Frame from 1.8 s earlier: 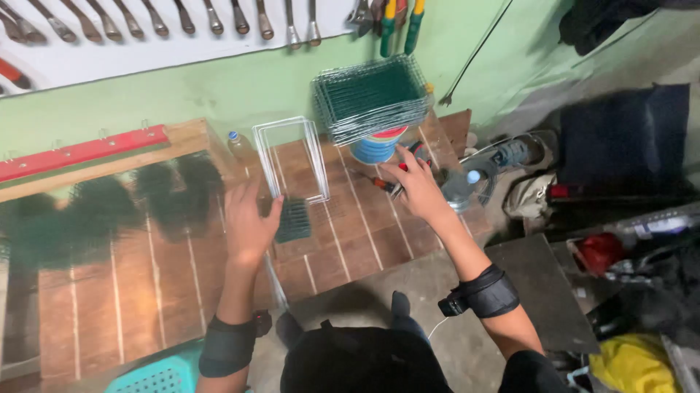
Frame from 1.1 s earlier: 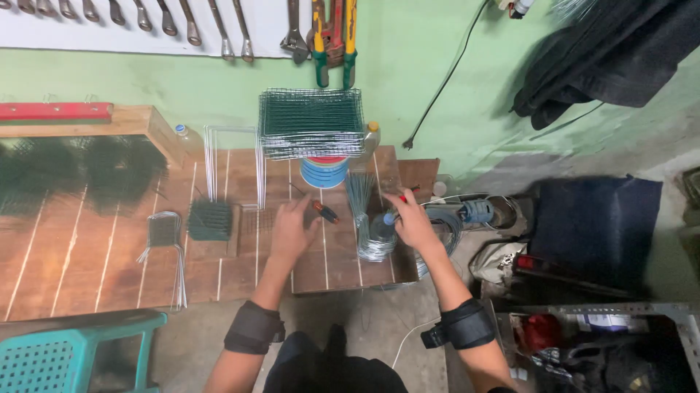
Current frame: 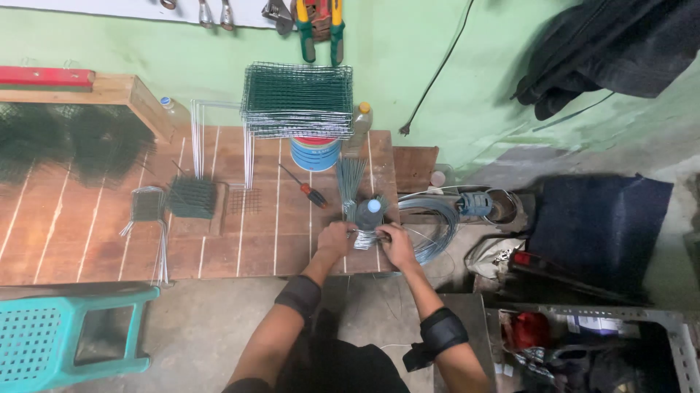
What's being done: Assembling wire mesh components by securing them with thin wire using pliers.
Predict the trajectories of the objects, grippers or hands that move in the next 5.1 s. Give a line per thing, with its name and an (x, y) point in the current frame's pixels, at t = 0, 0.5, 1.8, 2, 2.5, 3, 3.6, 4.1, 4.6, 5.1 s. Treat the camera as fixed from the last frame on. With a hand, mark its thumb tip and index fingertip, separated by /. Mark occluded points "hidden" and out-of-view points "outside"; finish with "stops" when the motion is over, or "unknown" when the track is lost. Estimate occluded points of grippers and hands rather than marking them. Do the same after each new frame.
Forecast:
red and black needle-nose pliers: (384, 235) (374, 232) (355, 247) (354, 248) (306, 275) (251, 228) (152, 230) (193, 195) (200, 212) (195, 205)
bent silver wire frame with long tail: (366, 230) (354, 229) (338, 256) (329, 266) (276, 289) (204, 223) (109, 208) (64, 181) stops
left hand: (356, 236)/(356, 229) (342, 230)/(341, 227) (334, 250)/(335, 249) (325, 260)/(327, 259) (256, 274)/(267, 271) (171, 240)/(182, 226) (88, 227)/(98, 202) (31, 191)/(40, 170) (28, 194)/(38, 174) (32, 196)/(43, 177)
right hand: (382, 236)/(377, 228) (368, 226)/(365, 222) (342, 251)/(344, 244) (340, 250)/(341, 245) (288, 300)/(285, 283) (228, 228)/(231, 216) (146, 217)/(141, 217) (185, 201)/(178, 190) (189, 238)/(193, 196) (184, 231)/(185, 193)

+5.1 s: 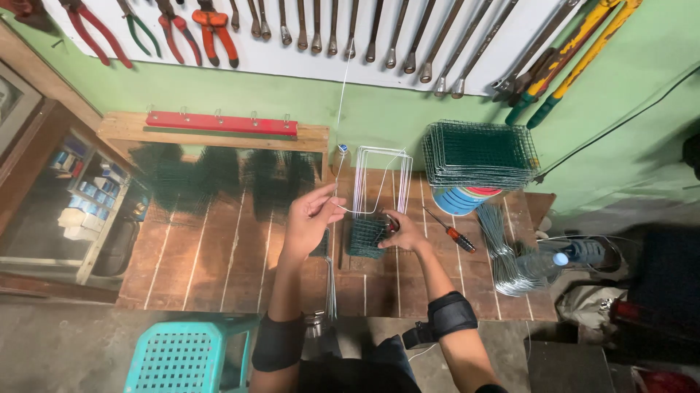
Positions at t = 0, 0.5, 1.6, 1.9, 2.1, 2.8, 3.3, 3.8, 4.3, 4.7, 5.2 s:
red and black needle-nose pliers: (390, 225) (404, 223) (449, 223) (446, 218) (446, 217) (454, 220) (452, 217) (437, 216) (427, 217) stops
bent silver wire frame with long tail: (355, 191) (352, 188) (385, 184) (393, 184) (394, 188) (393, 190) (392, 191) (401, 191) (399, 187) stops
small green wire mesh square: (369, 227) (378, 224) (446, 206) (440, 201) (442, 200) (455, 200) (447, 199) (426, 192) (403, 189) (401, 181) (398, 185)
left hand: (335, 200)/(336, 184) (330, 199)/(331, 182) (368, 193)/(374, 181) (381, 196)/(388, 186) (384, 199)/(392, 189) (380, 198)/(380, 179) (375, 196)/(374, 178) (380, 191)/(382, 173) (382, 193)/(388, 178) (398, 198)/(385, 174) (403, 207)/(378, 171)
right hand: (380, 247)/(381, 212) (388, 236)/(395, 191) (455, 210)/(449, 205) (437, 201)/(440, 206) (445, 200)/(453, 211) (460, 207)/(468, 183) (468, 202)/(470, 187) (442, 201)/(444, 199) (426, 198)/(427, 194) stops

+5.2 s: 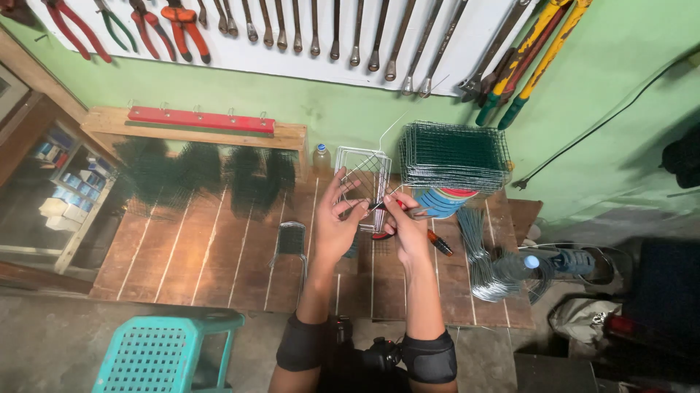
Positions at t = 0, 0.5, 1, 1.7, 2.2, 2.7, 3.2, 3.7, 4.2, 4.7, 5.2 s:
red and black needle-nose pliers: (394, 217) (393, 216) (391, 216) (388, 220) (392, 217) (402, 214) (414, 216) (421, 223) (422, 220) (418, 219) (395, 223)
bent silver wire frame with long tail: (364, 183) (361, 186) (361, 184) (357, 185) (356, 184) (361, 187) (371, 194) (375, 198) (379, 202) (373, 199) (346, 179)
small green wire mesh square: (363, 183) (361, 185) (360, 184) (356, 187) (356, 187) (359, 189) (368, 198) (372, 201) (375, 204) (370, 202) (345, 179)
left hand: (365, 204)/(343, 169) (369, 208)/(335, 162) (368, 208)/(340, 164) (366, 213)/(350, 172) (363, 214)/(346, 172) (363, 217)/(351, 175) (360, 221)/(358, 182) (361, 222)/(362, 185) (365, 224)/(368, 187) (363, 224)/(364, 185) (347, 209)/(336, 163)
right hand: (389, 199)/(391, 195) (393, 195)/(390, 198) (389, 197)/(386, 203) (387, 198)/(380, 206) (394, 198)/(387, 201) (398, 206)/(393, 196) (400, 216)/(396, 210) (404, 219)/(398, 210) (407, 213)/(404, 217) (402, 211)/(401, 212) (398, 197)/(391, 205)

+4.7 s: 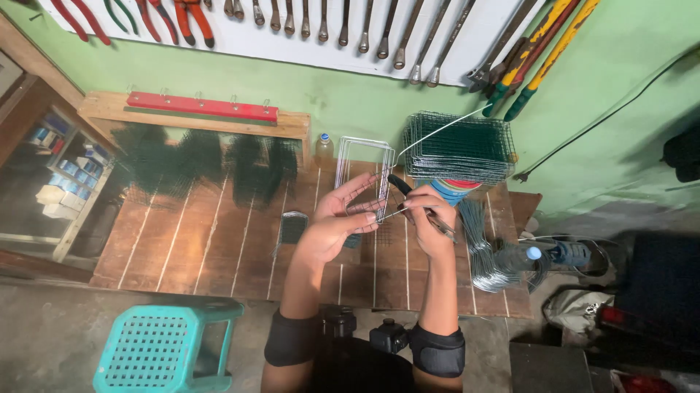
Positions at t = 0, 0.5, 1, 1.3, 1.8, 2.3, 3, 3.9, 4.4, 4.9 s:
red and black needle-nose pliers: (424, 211) (400, 214) (386, 212) (377, 203) (374, 199) (379, 203) (385, 204) (397, 196) (392, 195) (378, 220)
bent silver wire frame with long tail: (380, 190) (353, 170) (338, 165) (333, 164) (338, 168) (349, 173) (343, 172) (360, 189) (338, 179) (341, 174)
small green wire mesh square: (376, 193) (352, 170) (339, 167) (336, 166) (341, 170) (351, 174) (346, 175) (357, 192) (339, 179) (343, 176)
left hand: (370, 216)/(370, 176) (354, 200)/(342, 153) (337, 194)/(326, 155) (334, 195)/(322, 152) (337, 196)/(332, 155) (339, 201)/(339, 167) (339, 202)/(335, 164) (339, 214)/(353, 178) (334, 207)/(328, 162) (339, 206)/(332, 163)
right hand: (409, 202)/(407, 203) (404, 188)/(396, 196) (382, 197)/(378, 211) (373, 193)/(373, 204) (374, 190)/(377, 203) (374, 195)/(382, 208) (375, 199)/(378, 198) (378, 217)/(392, 196) (382, 195)/(387, 195) (381, 196)/(372, 214)

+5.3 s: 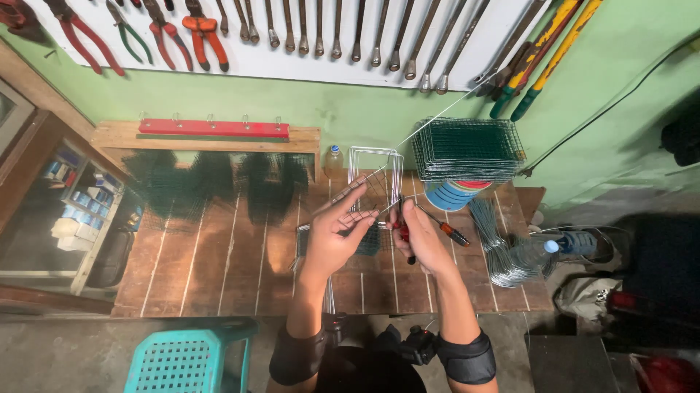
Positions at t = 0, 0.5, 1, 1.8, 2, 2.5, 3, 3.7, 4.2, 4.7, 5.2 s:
red and black needle-nose pliers: (402, 233) (402, 232) (402, 231) (401, 228) (401, 225) (390, 206) (383, 203) (403, 208) stops
bent silver wire frame with long tail: (371, 191) (370, 191) (363, 190) (372, 194) (367, 191) (357, 186) stops
small green wire mesh square: (372, 193) (372, 193) (366, 189) (373, 194) (370, 190) (361, 187) stops
left hand: (368, 218)/(365, 184) (368, 217)/(364, 183) (366, 217)/(358, 179) (371, 215)/(370, 185) (370, 217)/(362, 178) (362, 212)/(348, 171) (358, 211)/(344, 169) (354, 205)/(335, 164) (360, 209)/(343, 168) stops
right hand: (411, 200)/(394, 222) (413, 199)/(393, 224) (414, 196)/(391, 222) (411, 198)/(396, 221) (408, 202)/(395, 220) (395, 196)/(384, 211) (390, 196)/(383, 206) (382, 204)/(390, 195) (392, 198)/(389, 194) stops

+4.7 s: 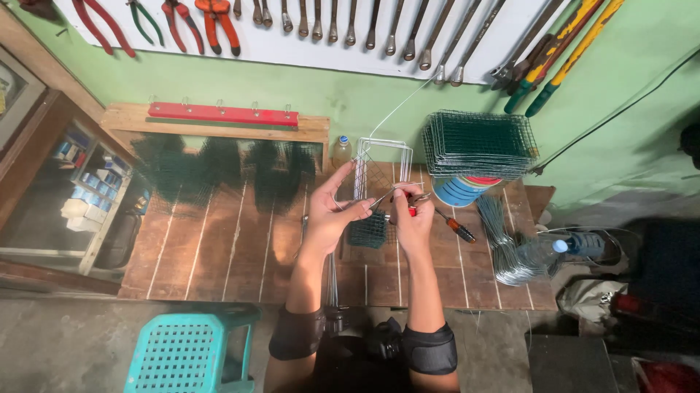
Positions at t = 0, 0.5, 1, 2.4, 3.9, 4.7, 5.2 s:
bent silver wire frame with long tail: (361, 178) (360, 176) (361, 178) (373, 189) (383, 195) stops
small green wire mesh square: (365, 179) (365, 178) (365, 179) (378, 187) (386, 185) stops
left hand: (364, 204)/(350, 164) (366, 205)/(350, 164) (367, 206)/(351, 165) (364, 195)/(353, 167) (383, 211)/(373, 189) (383, 210)/(375, 192) (383, 210)/(375, 198)
right hand: (397, 191)/(394, 191) (397, 192)/(393, 191) (398, 192)/(394, 194) (400, 193)/(400, 195) (419, 184)/(415, 173) (410, 191)/(418, 166) (408, 193)/(413, 175)

